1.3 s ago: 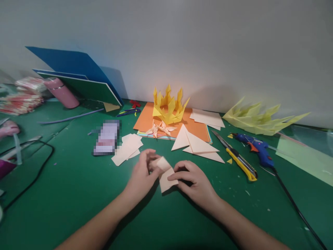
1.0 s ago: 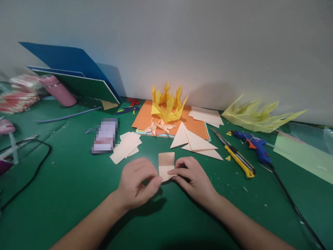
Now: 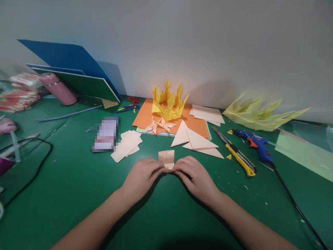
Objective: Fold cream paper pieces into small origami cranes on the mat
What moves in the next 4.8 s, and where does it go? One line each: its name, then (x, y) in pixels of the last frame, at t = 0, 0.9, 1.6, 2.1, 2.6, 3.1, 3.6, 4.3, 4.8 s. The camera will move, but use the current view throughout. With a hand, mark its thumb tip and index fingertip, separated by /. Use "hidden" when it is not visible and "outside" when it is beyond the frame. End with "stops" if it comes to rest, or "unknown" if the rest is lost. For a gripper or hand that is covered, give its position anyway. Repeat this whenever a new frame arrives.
left hand: (166, 169)/(166, 174) (162, 169)/(160, 174) (163, 167)/(158, 161) (158, 164)/(156, 168) (158, 166)/(156, 165) (158, 164)/(156, 164) (159, 164)/(156, 165) (158, 163)/(162, 167) (167, 171)/(166, 173)
right hand: (176, 169)/(171, 174) (174, 174)/(168, 173) (171, 177)/(166, 171) (172, 176)/(167, 171) (172, 177)/(166, 171) (168, 187)/(160, 175) (174, 176)/(178, 185) (177, 165)/(175, 161) (177, 164)/(172, 166)

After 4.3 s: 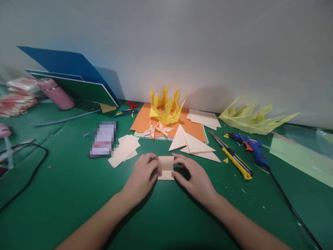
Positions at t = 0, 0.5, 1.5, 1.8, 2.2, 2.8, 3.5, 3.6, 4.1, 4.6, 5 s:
left hand: (156, 168)/(160, 173) (165, 176)/(165, 178) (162, 175)/(168, 179) (166, 188)/(166, 183) (165, 180)/(165, 184) (165, 173)/(162, 178) (166, 173)/(162, 180) (166, 172)/(162, 180) (164, 171)/(166, 176) stops
right hand: (175, 170)/(173, 165) (175, 169)/(170, 171) (174, 181)/(167, 183) (172, 183)/(167, 183) (173, 180)/(169, 180) (174, 172)/(172, 172) (174, 172)/(173, 171) (174, 172)/(172, 171) (174, 171)/(171, 171) (174, 171)/(173, 172) (173, 170)/(172, 176)

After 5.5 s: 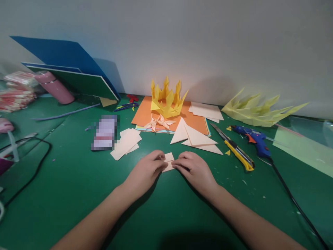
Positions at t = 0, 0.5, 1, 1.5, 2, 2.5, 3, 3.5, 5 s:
folded cream paper: (168, 162) (168, 163) (168, 162) (167, 162) (169, 161) (177, 164) (177, 165) (166, 165) (167, 158)
left hand: (165, 165)/(167, 171) (162, 165)/(168, 173) (163, 167)/(168, 171) (162, 166)/(164, 166) (163, 163)/(167, 164) (171, 168)/(165, 165) (173, 169)/(171, 160) (169, 162)/(158, 168) (160, 163)/(153, 159)
right hand: (173, 163)/(171, 166) (170, 174)/(162, 173) (173, 175)/(163, 175) (176, 175)/(165, 174) (184, 163)/(176, 162) (171, 171)/(175, 152) (175, 171)/(177, 151) (162, 177)/(168, 151) (174, 158)/(171, 149)

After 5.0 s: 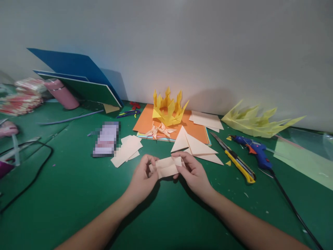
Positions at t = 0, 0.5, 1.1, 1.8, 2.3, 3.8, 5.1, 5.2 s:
folded cream paper: (169, 167) (164, 169) (166, 171) (167, 173) stops
left hand: (161, 171)/(154, 167) (161, 164)/(157, 160) (163, 166)/(161, 166) (168, 168)/(166, 169) (168, 169)/(166, 170) (165, 169)/(164, 169) (165, 170)/(162, 163) (163, 169)/(160, 162)
right hand: (175, 166)/(172, 158) (172, 167)/(168, 168) (172, 168)/(170, 168) (170, 164)/(172, 166) (170, 165)/(172, 167) (171, 168)/(170, 165) (170, 170)/(172, 162) (169, 168)/(172, 161)

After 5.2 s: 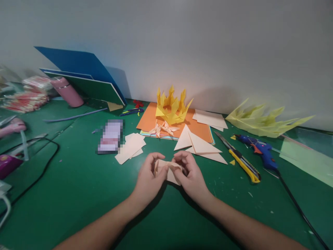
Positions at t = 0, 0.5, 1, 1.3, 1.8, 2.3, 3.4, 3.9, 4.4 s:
folded cream paper: (169, 172) (169, 170) (161, 161) (160, 161) (161, 162) stops
left hand: (166, 166)/(163, 159) (168, 168)/(166, 164) (161, 157)/(155, 158) (161, 157)/(156, 158) (166, 158)/(158, 157) (166, 158)/(157, 157) (167, 162)/(158, 158) (167, 164)/(158, 159) (166, 165)/(158, 159)
right hand: (173, 165)/(175, 158) (174, 165)/(179, 158) (172, 167)/(169, 157) (172, 164)/(172, 161) (172, 167)/(166, 166) (172, 168)/(166, 170) (172, 168)/(169, 170) stops

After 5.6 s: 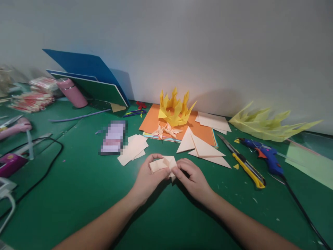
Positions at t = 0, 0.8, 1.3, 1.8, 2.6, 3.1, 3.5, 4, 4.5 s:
folded cream paper: (164, 166) (165, 174) (164, 174) (166, 174) (172, 175) (175, 173) (173, 175) (174, 182) (177, 181)
left hand: (172, 169)/(162, 159) (172, 164)/(168, 167) (169, 161)/(166, 163) (169, 161)/(163, 163) (171, 163)/(166, 163) (170, 161)/(165, 164) (171, 164)/(166, 169) (175, 171)/(169, 177) (175, 172)/(171, 178)
right hand: (173, 167)/(176, 179) (172, 172)/(181, 183) (173, 168)/(177, 178) (176, 165)/(176, 173) (178, 163)/(179, 171) (180, 162)/(180, 170) (177, 165)/(178, 173) (179, 164)/(181, 176) (178, 166)/(178, 171)

